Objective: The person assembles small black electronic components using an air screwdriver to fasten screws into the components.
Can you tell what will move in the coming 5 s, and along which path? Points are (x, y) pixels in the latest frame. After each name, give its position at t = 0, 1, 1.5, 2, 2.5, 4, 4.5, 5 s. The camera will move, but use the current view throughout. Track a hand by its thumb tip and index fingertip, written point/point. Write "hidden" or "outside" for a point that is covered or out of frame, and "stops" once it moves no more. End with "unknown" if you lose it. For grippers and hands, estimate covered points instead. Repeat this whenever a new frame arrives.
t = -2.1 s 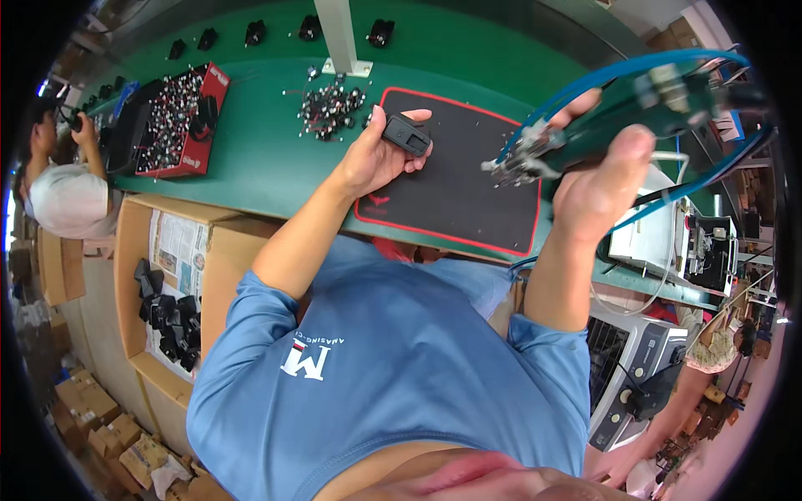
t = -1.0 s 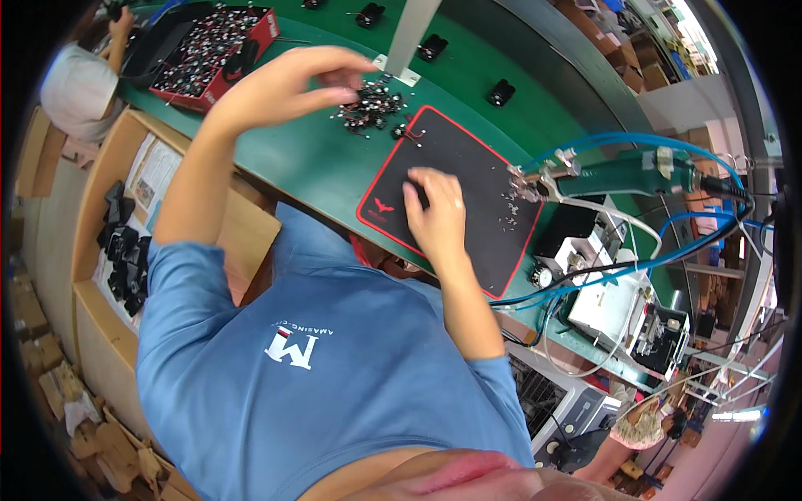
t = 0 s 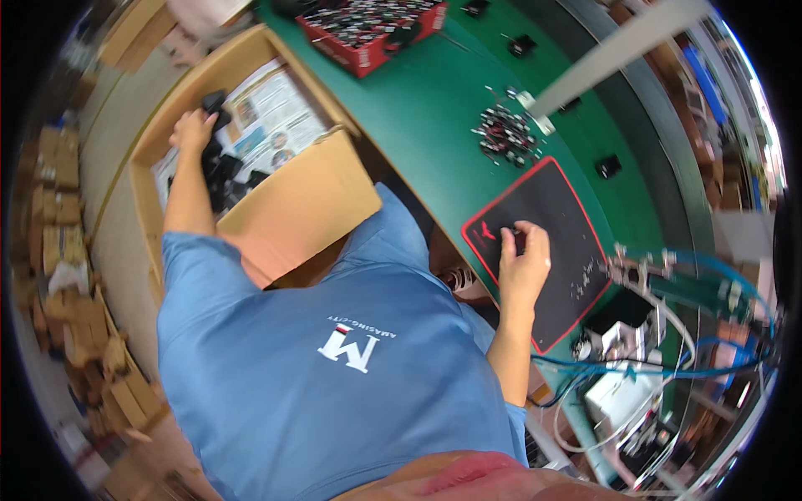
green air screwdriver: (687, 292) (687, 292) (687, 292) (687, 292) (687, 292) (661, 296) (647, 290) (660, 293)
black plastic housing: (213, 115) (511, 231) (518, 244) (519, 259) (525, 264) (526, 246) stops
small wired electronic component: (518, 240) (521, 266) (522, 279) (525, 269) hidden hidden hidden hidden
left hand: (215, 117)/(202, 118) (510, 200)/(530, 216) (522, 215)/(536, 226) (511, 290)/(544, 244) (513, 283)/(548, 252) (516, 277)/(525, 247) stops
right hand: (507, 231)/(520, 226) (517, 289)/(519, 277) (522, 285)/(528, 283) (519, 279)/(529, 277) (517, 281)/(527, 279) (690, 352)/(664, 248) (667, 333)/(646, 248) (679, 345)/(657, 246)

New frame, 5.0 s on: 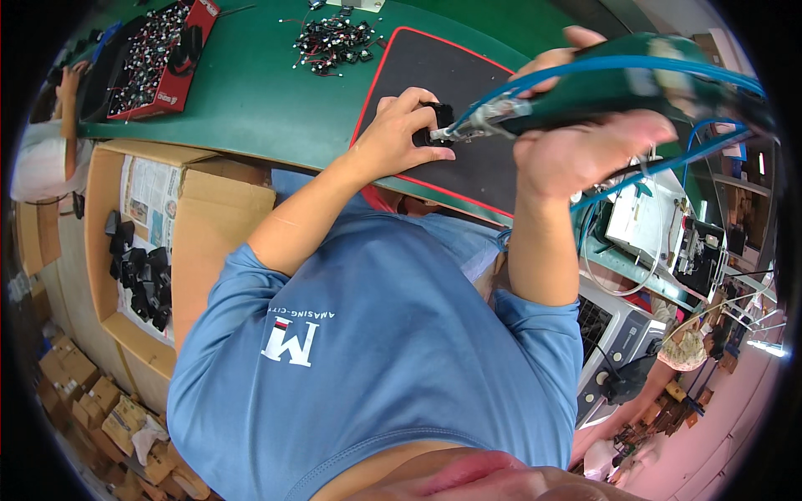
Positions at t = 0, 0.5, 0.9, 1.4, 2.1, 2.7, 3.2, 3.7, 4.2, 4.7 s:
green air screwdriver: (608, 88) (582, 72) (577, 74) (675, 94) (652, 65) stops
black plastic housing: (435, 124) (435, 137) (434, 138) (441, 129) (491, 3) stops
black plastic housing: hidden hidden hidden hidden hidden hidden hidden (120, 223) (116, 217) (264, 171)
small wired electronic component: hidden hidden hidden hidden hidden hidden (366, 53) (397, 108) (407, 142) (398, 144)
left hand: (448, 160)/(431, 133) (450, 167)/(446, 114) (448, 167)/(445, 113) (446, 164)/(454, 104) (499, 24)/outside outside (134, 230)/(125, 223) (135, 227)/(120, 227) (109, 214)/(112, 223) (232, 155)/(271, 139)
right hand: (677, 151)/(564, 32) (637, 129)/(534, 32) (630, 134)/(529, 35) unknown

